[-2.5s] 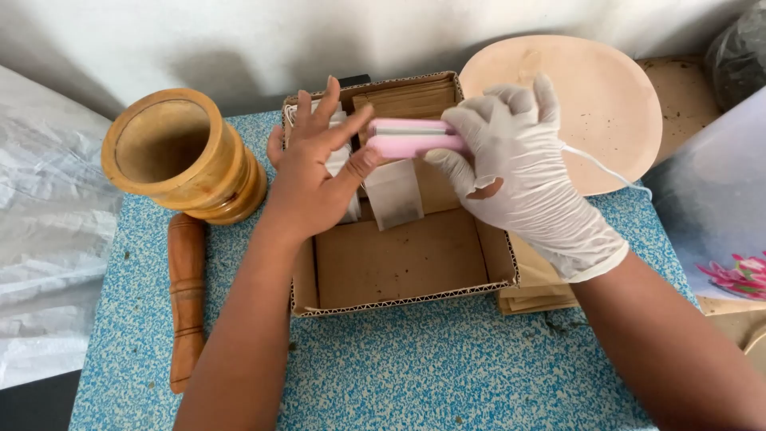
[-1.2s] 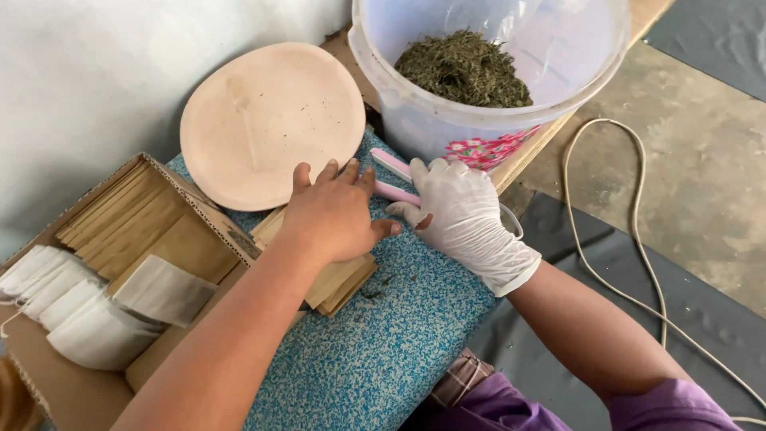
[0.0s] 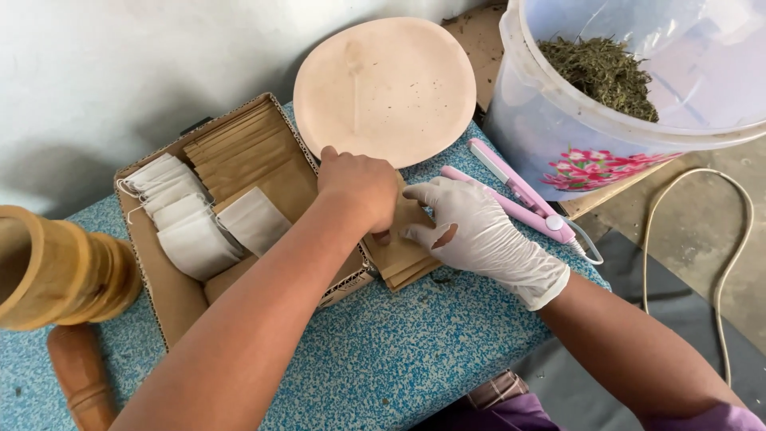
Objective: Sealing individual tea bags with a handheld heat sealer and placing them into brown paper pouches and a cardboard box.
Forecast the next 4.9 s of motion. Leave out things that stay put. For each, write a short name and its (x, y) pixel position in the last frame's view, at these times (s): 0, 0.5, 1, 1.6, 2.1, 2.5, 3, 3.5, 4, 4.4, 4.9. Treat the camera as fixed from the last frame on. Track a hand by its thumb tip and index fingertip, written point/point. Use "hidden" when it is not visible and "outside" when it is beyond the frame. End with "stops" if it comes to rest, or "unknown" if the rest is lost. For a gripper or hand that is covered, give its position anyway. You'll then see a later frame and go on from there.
brown paper pouch: (405, 237) (402, 224) (396, 206) (183, 225) (150, 207) (178, 214) (181, 232) (192, 225) (181, 225) (198, 211) (181, 204)
left hand: (371, 200)/(374, 210) (364, 196)/(367, 188) (363, 174)/(373, 168) (156, 221)/(132, 169) (124, 227)/(80, 181) (253, 256)/(163, 148) (178, 239)/(86, 163) (206, 237)/(149, 165) (249, 259)/(138, 153) (269, 256)/(165, 147) (251, 237)/(149, 150)
right hand: (409, 229)/(400, 190) (412, 217)/(409, 174) (412, 193)/(411, 188) (223, 189)/(191, 149) (192, 184)/(186, 152) (184, 187)/(170, 141) (195, 187)/(192, 150) (202, 184)/(203, 145) (191, 186)/(190, 145) (196, 179)/(195, 144) (190, 191)/(177, 154)

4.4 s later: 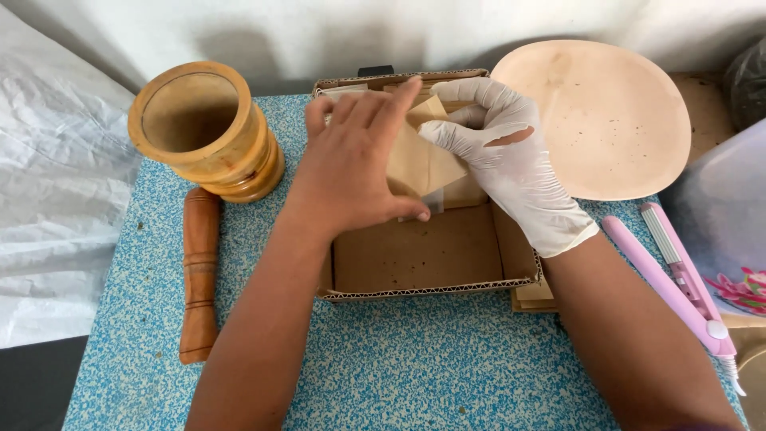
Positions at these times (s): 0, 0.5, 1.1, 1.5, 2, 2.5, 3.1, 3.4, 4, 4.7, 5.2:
brown paper pouch: (413, 156) (410, 143) (411, 146) (400, 144) (400, 144) (404, 148) stops
left hand: (432, 225)/(414, 84) (424, 200)/(407, 80) (422, 184)/(422, 105) (422, 184)/(411, 99) (425, 181)/(403, 94) (422, 185)/(411, 106) (422, 192)/(426, 109) (423, 185)/(426, 115) (422, 190)/(418, 118) (421, 184)/(415, 103) (420, 185)/(414, 105)
right hand: (425, 126)/(435, 92) (424, 134)/(424, 95) (424, 136)/(424, 96) (422, 149)/(418, 120) (419, 142)/(410, 106) (426, 142)/(417, 129) (434, 136)/(433, 95) (437, 133)/(435, 89) (438, 135)/(431, 85) (423, 139)/(443, 59) (428, 134)/(435, 66)

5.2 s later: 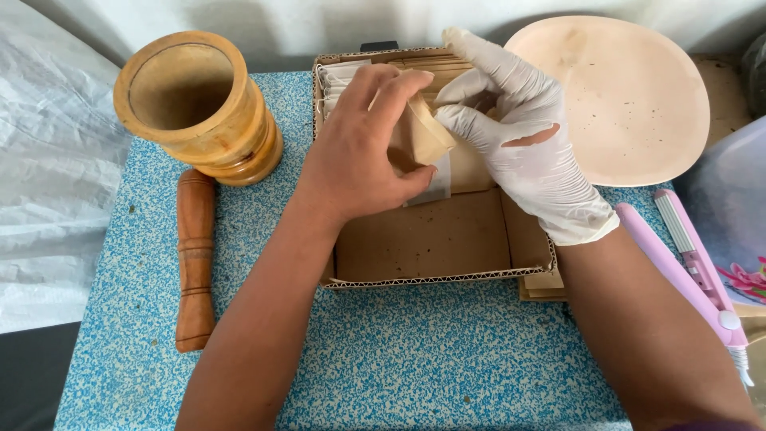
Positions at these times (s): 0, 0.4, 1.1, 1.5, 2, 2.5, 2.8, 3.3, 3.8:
left hand: (430, 168)/(427, 80) (430, 174)/(429, 88) (424, 174)/(411, 116) (428, 175)/(420, 109) (421, 172)/(403, 40) (424, 176)/(420, 67) (428, 180)/(409, 62) (424, 174)/(417, 69) (426, 174)/(396, 72)
right hand: (441, 112)/(451, 35) (448, 111)/(439, 52) (445, 112)/(451, 40) (437, 143)/(436, 41) (439, 135)/(450, 30) (431, 134)/(438, 43) (441, 116)/(446, 35) (435, 126)/(439, 43) (432, 119)/(454, 32)

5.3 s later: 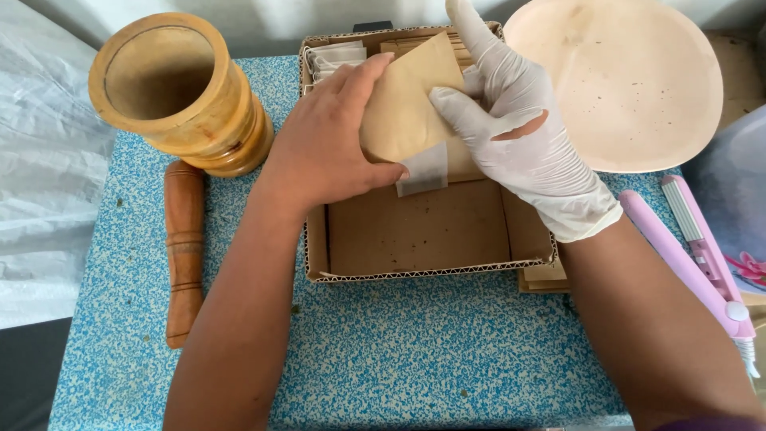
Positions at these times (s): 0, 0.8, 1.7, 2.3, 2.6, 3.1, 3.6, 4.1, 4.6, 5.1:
brown paper pouch: (407, 104) (406, 103) (396, 111) (389, 111) (387, 111) (382, 122) (385, 124) (384, 122) (387, 123) (392, 125)
white tea bag: (425, 169) (425, 169) (425, 169) (425, 169) (425, 169) (410, 169) (412, 168) (422, 149) (435, 101) hidden
left hand: (403, 175)/(385, 60) (408, 172)/(382, 61) (424, 174)/(379, 50) (422, 160)/(381, 64) (421, 164)/(380, 68) (414, 174)/(387, 89) (411, 177)/(392, 89) (416, 177)/(390, 86) (414, 179)/(389, 90) (419, 191)/(392, 89)
right hand: (440, 94)/outside (435, 95)/outside (421, 118)/(431, 17) (440, 100)/outside (454, 99)/(439, 45) (440, 134)/(402, 88) (449, 136)/(409, 108) (449, 113)/(418, 100) (471, 80)/(450, 33) (486, 44)/(477, 16)

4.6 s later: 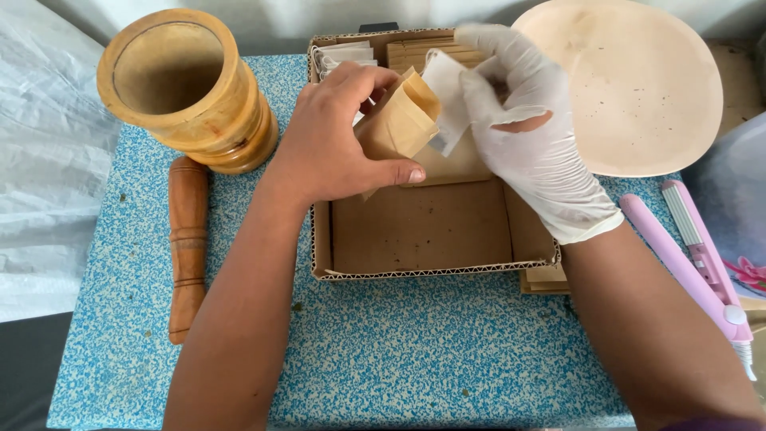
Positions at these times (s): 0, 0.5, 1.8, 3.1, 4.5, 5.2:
white tea bag: (450, 101) (487, 63) (466, 66) (448, 64) (434, 74) (428, 84)
left hand: (422, 179)/(398, 89) (427, 191)/(402, 89) (429, 194)/(398, 89) (431, 183)/(388, 84) (432, 176)/(388, 81) (433, 178)/(389, 76)
right hand: (480, 82)/(460, 35) (503, 45)/(494, 17) (457, 82)/(486, 20) (465, 73)/outside (465, 82)/(470, 25) (455, 85)/(456, 29)

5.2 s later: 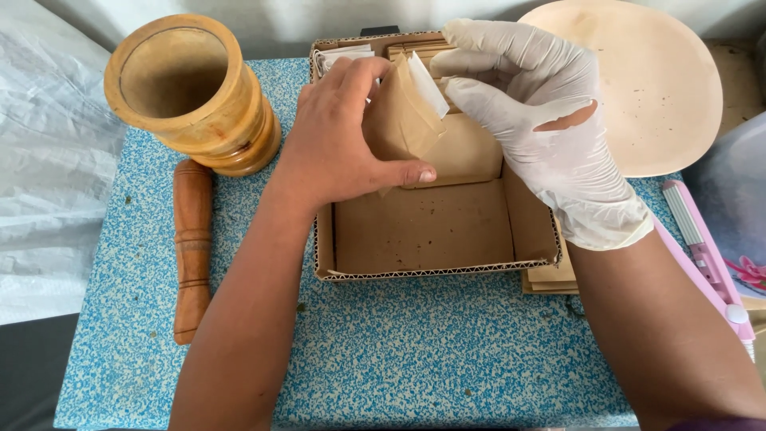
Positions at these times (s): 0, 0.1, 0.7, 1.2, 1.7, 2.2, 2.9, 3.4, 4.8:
white tea bag: (427, 85) (425, 82) (423, 86) (417, 71) hidden hidden hidden hidden hidden
right hand: (455, 86)/(455, 31) (457, 85)/(455, 30) (452, 93)/(437, 47) (455, 94)/(427, 72) (440, 112)/(422, 46) (472, 64)/(458, 21) (452, 98)/(425, 34) (477, 64)/outside (438, 111)/(431, 33)

